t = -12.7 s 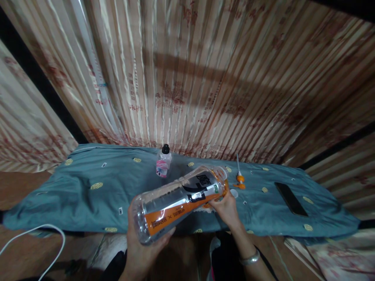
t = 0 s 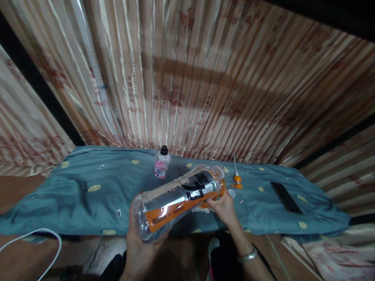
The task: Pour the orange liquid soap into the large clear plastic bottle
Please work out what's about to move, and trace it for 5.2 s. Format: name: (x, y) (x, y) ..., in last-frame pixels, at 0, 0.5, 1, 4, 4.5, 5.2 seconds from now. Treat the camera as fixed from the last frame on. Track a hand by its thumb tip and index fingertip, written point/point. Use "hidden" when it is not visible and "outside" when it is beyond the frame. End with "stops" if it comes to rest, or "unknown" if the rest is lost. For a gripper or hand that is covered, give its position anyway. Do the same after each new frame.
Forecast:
left hand: (154, 217)/(141, 197) (172, 224)/(142, 195) (164, 219)/(139, 195) unknown

